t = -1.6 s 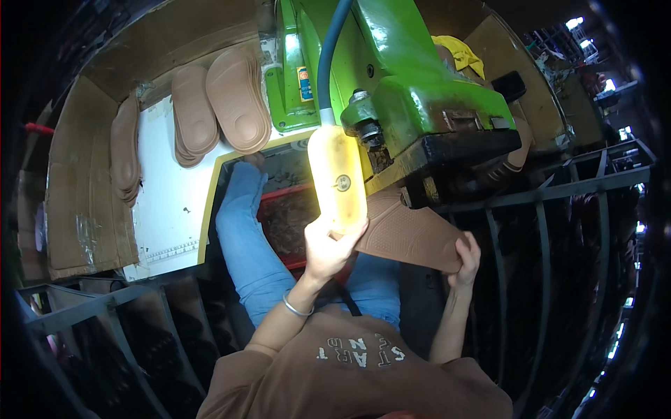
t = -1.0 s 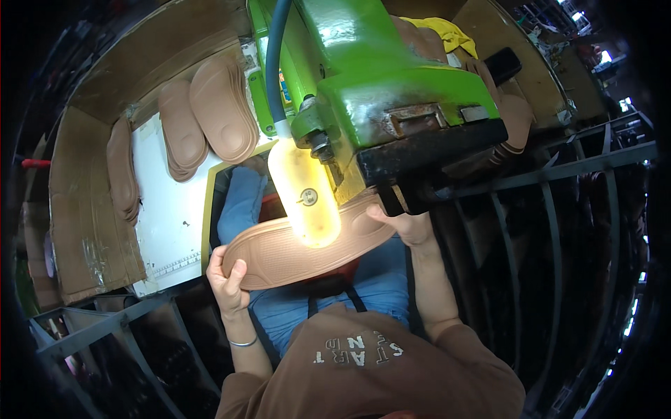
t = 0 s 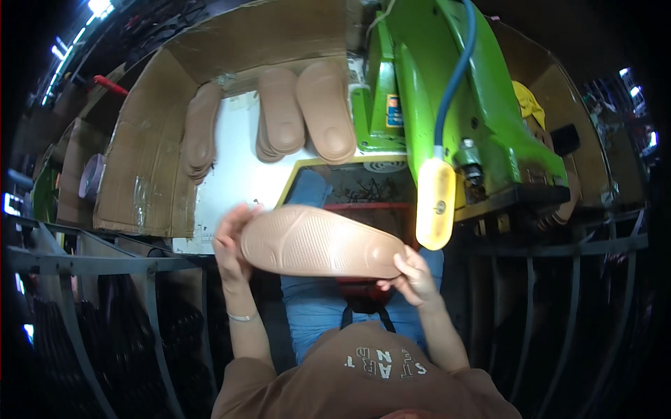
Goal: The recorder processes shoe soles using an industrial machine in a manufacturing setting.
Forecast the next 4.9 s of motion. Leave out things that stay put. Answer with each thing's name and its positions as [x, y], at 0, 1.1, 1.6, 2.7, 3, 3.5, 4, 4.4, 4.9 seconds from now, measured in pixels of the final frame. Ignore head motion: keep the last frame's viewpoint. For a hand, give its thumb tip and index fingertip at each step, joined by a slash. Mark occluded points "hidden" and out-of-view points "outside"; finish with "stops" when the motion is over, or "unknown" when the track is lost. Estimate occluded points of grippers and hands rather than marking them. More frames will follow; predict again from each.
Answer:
brown shoe sole: [320, 244] [269, 110] stops
brown shoe sole: [200, 126] [271, 261] [428, 280] [423, 252] [386, 267] [415, 278] [455, 278] [442, 252] [401, 254]
left hand: [232, 230]/[240, 209] [239, 305]/[226, 288] [428, 250]/[430, 241] [362, 264]/[358, 240] [314, 291]/[316, 268] [408, 251]/[407, 239] [414, 266]/[410, 244] [389, 251]/[387, 234] [334, 257]/[328, 238]
right hand: [396, 256]/[385, 249] [362, 214]/[338, 211] [403, 327]/[406, 306] [485, 245]/[487, 231] [444, 250]/[450, 229] [417, 265]/[427, 243] [486, 303]/[491, 294] [495, 231]/[499, 218] [459, 244]/[463, 229]

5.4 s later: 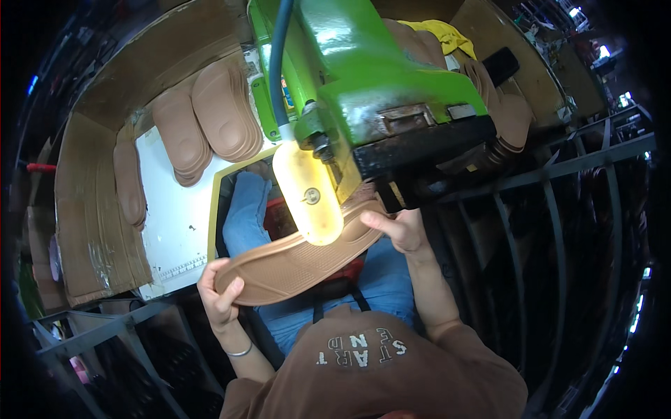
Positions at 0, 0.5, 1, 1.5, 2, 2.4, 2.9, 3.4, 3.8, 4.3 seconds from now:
brown shoe sole: [299, 262] [348, 256] [365, 261] [368, 260] [387, 222] [309, 253] [248, 230] [221, 102] stops
brown shoe sole: [128, 180] [128, 180] [128, 180] [128, 180] [128, 180] [128, 180] [128, 180] [128, 180] [133, 186] [251, 290]
left hand: [241, 284]/[231, 264] [352, 234]/[345, 213] [341, 238]/[331, 225] [350, 235]/[341, 220] [327, 239]/[317, 217] [250, 280]/[241, 268] [229, 302]/[220, 283] [225, 178]/[228, 165] [149, 206]/[127, 211] [228, 330]/[177, 282]
right hand: [366, 213]/[362, 195] [360, 238]/[364, 217] [392, 295]/[390, 287] [384, 300]/[381, 283] [449, 200]/[453, 188] [368, 213]/[383, 193] [341, 235]/[350, 224] [354, 237]/[357, 229] [348, 218]/[347, 206] [358, 248]/[344, 236]

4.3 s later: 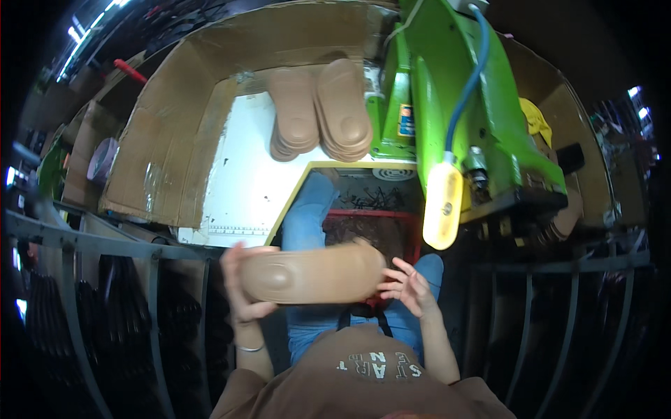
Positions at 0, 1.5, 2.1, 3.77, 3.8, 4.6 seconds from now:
brown shoe sole: [312, 274] [411, 255] [392, 283] [449, 269] stops
left hand: [273, 302]/[240, 238] [357, 253]/[356, 233] [395, 284]/[399, 254] [417, 251]/[413, 237] [413, 252]/[409, 237] [432, 251]/[407, 214]
right hand: [408, 277]/[396, 263] [485, 242]/[487, 225] [420, 245]/[423, 230] [499, 287]/[495, 279] [500, 281]/[497, 275] [486, 295]/[485, 282]

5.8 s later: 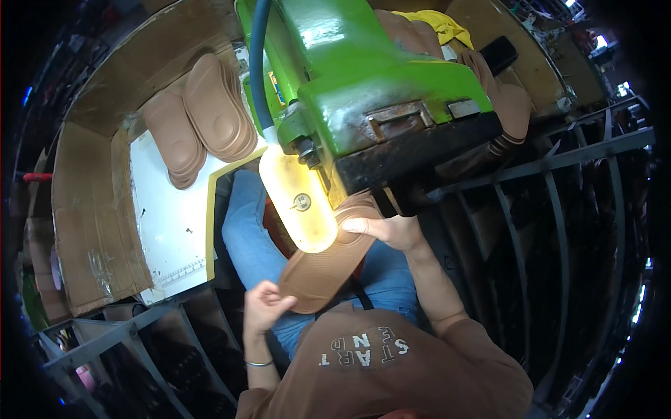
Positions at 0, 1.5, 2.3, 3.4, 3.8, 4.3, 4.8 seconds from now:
brown shoe sole: [328, 257] [334, 247] [326, 260] [303, 253] [300, 251] [383, 230] [343, 220]
left hand: [293, 299]/[284, 291] [327, 259]/[314, 252] [311, 256]/[300, 249] [263, 268]/[279, 252] [262, 268]/[253, 238] [342, 265]/[331, 246] [287, 233]/[274, 219]
right hand: [348, 223]/[356, 199] [351, 233]/[356, 217] [333, 216]/[335, 211] [351, 200]/[346, 215] [356, 259]/[357, 238] [422, 213]/[426, 195] [412, 187]/[410, 173]

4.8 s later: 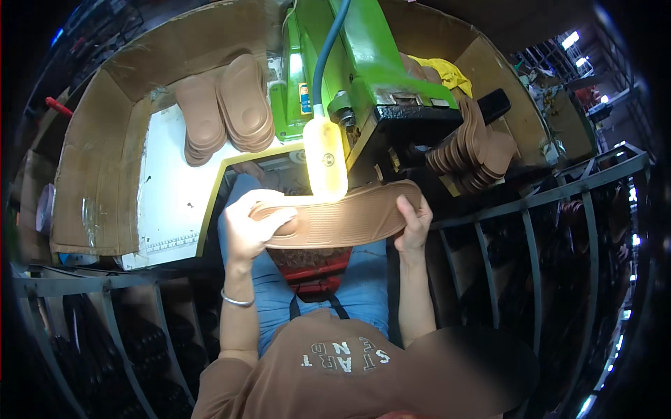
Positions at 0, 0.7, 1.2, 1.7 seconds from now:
brown shoe sole: [338, 219] [220, 185] [210, 92] [210, 92]
left hand: [291, 214]/[281, 200] [194, 244]/[197, 235] [237, 231]/[229, 221] [226, 230]/[214, 225]
right hand: [402, 198]/[402, 188] [294, 233]/[288, 230] [339, 244]/[334, 245] [395, 255]/[389, 256]

